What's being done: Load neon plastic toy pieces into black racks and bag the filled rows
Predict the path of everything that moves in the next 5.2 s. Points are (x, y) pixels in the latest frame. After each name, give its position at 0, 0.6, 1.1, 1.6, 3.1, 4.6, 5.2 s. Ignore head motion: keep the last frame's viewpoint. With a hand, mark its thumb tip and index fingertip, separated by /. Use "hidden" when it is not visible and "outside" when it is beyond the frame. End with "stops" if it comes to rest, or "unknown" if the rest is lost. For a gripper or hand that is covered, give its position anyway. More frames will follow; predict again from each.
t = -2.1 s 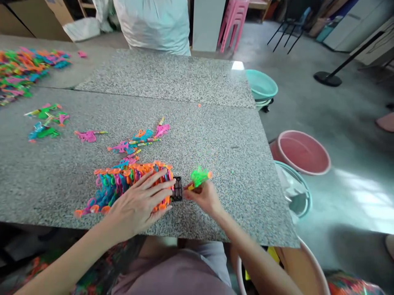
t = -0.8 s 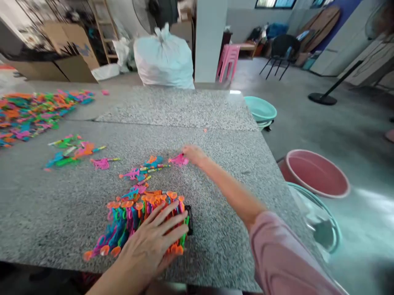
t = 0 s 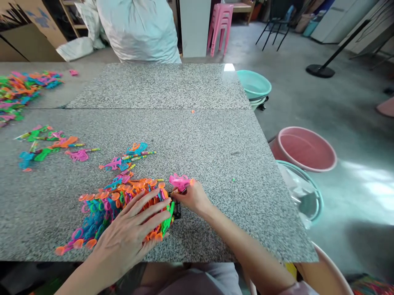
black rack filled with neon toys: (128, 213) (128, 212) (130, 211) (129, 210) (128, 217) (122, 219) (155, 216)
pink plastic toy: (180, 182) (175, 193) (171, 197) (171, 197) hidden hidden hidden
blue plastic toy: (140, 149) (140, 149) (140, 149) (177, 161) hidden hidden hidden
pink plastic toy: (114, 164) (114, 164) (114, 164) (114, 164) (114, 164) (168, 195) hidden
left hand: (159, 229)/(171, 214) (160, 228)/(172, 213) (165, 229)/(174, 213) (165, 228)/(174, 212) (174, 237)/(174, 220) (167, 228)/(172, 208) unknown
right hand: (176, 193)/(177, 194) (172, 196)/(169, 192) (165, 169)/(158, 167) (178, 176)/(177, 168) (132, 158)/(127, 159) (170, 198)/(165, 195) (290, 263)/(280, 248)

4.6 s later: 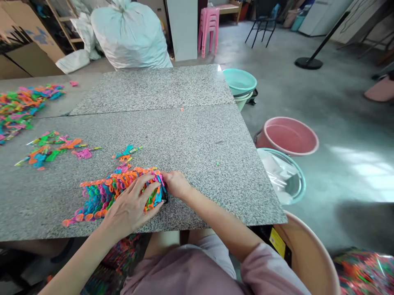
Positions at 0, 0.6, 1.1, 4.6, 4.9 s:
black rack filled with neon toys: (122, 197) (148, 193) (171, 190) (166, 269) (160, 281)
right hand: (163, 182)/(158, 181) (263, 226)/(258, 216) (275, 194)/(275, 196) (191, 242)/(195, 250) (191, 249)/(191, 250)

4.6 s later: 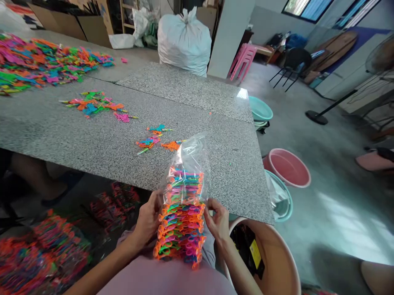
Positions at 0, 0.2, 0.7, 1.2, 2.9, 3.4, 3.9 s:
black rack filled with neon toys: (182, 217) (181, 220) (180, 216) (129, 230) hidden hidden hidden
clear plastic bag: (187, 170) (187, 172) (182, 194) (144, 204) hidden hidden hidden
left hand: (170, 210)/(167, 198) (164, 208)/(162, 215) (154, 228)/(157, 229) (106, 208)/(105, 222) unknown
right hand: (203, 207)/(204, 214) (205, 208)/(204, 210) (208, 235)/(200, 235) (172, 204)/(183, 209) unknown

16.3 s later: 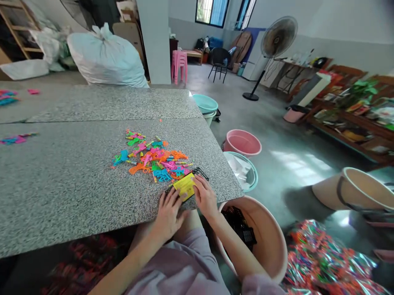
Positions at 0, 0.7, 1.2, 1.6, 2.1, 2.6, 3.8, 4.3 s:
black rack with yellow label: (186, 186) (189, 195) (126, 204) (150, 191) (154, 196) (155, 193) (156, 193) (161, 189)
small heap of neon toys: (154, 160) (154, 160) (154, 160) (160, 157) (170, 157) (172, 158) (168, 160) (168, 160)
green and blue plastic toys: hidden hidden hidden hidden hidden hidden (157, 156) (150, 184)
left hand: (184, 211)/(186, 196) (180, 217)/(192, 209) (100, 199)/(107, 200) (138, 199)/(138, 189) (146, 208)/(141, 193) (150, 206)/(143, 193) (167, 217)/(162, 196) (174, 218)/(168, 201)
right hand: (196, 189)/(190, 179) (194, 195)/(193, 180) (156, 184)/(150, 173) (138, 170)/(136, 157) (132, 162)/(132, 154) (138, 151)/(132, 150) (161, 160)/(160, 162) (139, 199)/(142, 197)

